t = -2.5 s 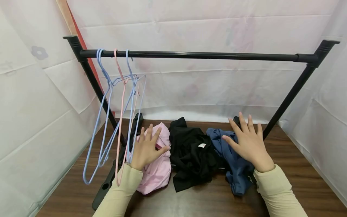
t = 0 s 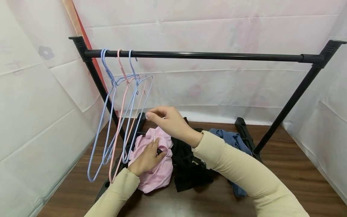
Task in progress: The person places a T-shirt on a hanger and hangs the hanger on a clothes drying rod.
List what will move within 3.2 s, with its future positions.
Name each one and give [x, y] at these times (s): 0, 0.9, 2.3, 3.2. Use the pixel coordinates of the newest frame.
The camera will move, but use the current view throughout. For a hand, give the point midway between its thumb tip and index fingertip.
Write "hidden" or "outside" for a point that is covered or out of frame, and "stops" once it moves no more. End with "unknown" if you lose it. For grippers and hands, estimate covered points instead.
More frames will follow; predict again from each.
light blue hanger: [137, 106] [137, 102] [138, 100] [145, 97]
right hand: [141, 115] [122, 114] [118, 119] [128, 114]

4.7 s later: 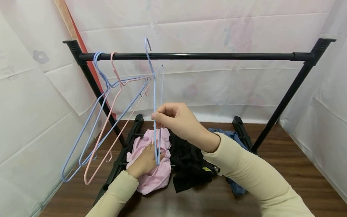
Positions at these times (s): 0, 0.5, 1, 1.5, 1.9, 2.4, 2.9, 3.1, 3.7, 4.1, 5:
light blue hanger: [158, 99] [170, 106] [185, 111] [200, 118] [207, 122] [218, 122] [226, 122] [229, 124] [234, 126] [236, 128] [239, 129]
left hand: [156, 146] [155, 147] [155, 147] [155, 148] [155, 147] [156, 147] [156, 147] [156, 147] [156, 147] [159, 144] [194, 130]
right hand: [148, 120] [165, 127] [187, 133] [206, 138] [215, 138] [227, 136] [237, 136] [242, 137] [250, 140] [253, 142] [256, 143]

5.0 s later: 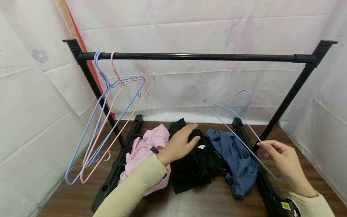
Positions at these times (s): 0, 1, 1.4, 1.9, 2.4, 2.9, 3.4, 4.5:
left hand: [195, 131] [227, 131] [227, 133] [226, 140] [223, 148] [216, 146] [212, 139] [216, 140]
right hand: [256, 144] [263, 146] [262, 146] stops

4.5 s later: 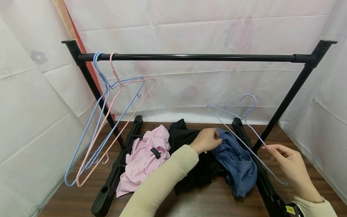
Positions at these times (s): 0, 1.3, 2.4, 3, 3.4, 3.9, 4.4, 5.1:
blue T-shirt: [236, 161] [237, 162] [234, 159] [232, 160] [232, 160] [231, 159] [229, 157] [228, 155]
left hand: [216, 141] [220, 138] [212, 119] [212, 128] [209, 128] [203, 124] [195, 121] [190, 117]
right hand: [261, 148] [262, 149] [265, 150] [266, 151] [269, 153] [270, 154] [270, 157] [271, 160]

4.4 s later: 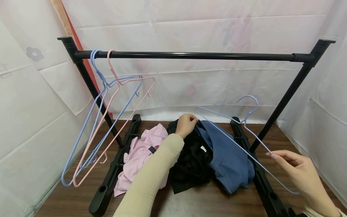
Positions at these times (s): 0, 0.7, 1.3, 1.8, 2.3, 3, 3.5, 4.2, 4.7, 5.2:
light blue hanger: [241, 136] [240, 139] [240, 140] [238, 139] [237, 137] [235, 133] [233, 131] [230, 128] [227, 127] [222, 125]
blue T-shirt: [228, 156] [226, 154] [226, 154] [225, 154] [226, 154] [226, 153] [225, 151] [224, 149] [223, 148] [221, 146]
left hand: [194, 120] [189, 116] [188, 113] [188, 112] [193, 112] [198, 112] [205, 112] [211, 113] [215, 114] [218, 116]
right hand: [268, 156] [269, 159] [268, 161] [265, 159] [264, 156] [260, 153] [258, 150] [254, 146] [250, 145] [245, 144]

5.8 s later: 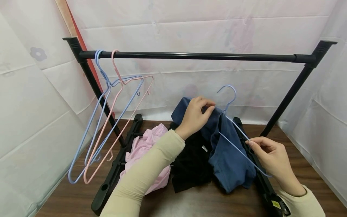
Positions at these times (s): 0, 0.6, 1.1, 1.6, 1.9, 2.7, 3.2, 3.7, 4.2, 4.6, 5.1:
left hand: [212, 107] [212, 112] [212, 115] [211, 114] [211, 114] [209, 113] stops
right hand: [245, 144] [246, 144] [246, 144] [247, 142] [248, 141] [236, 140] [215, 150] [210, 156] [211, 157] [212, 156] [214, 157]

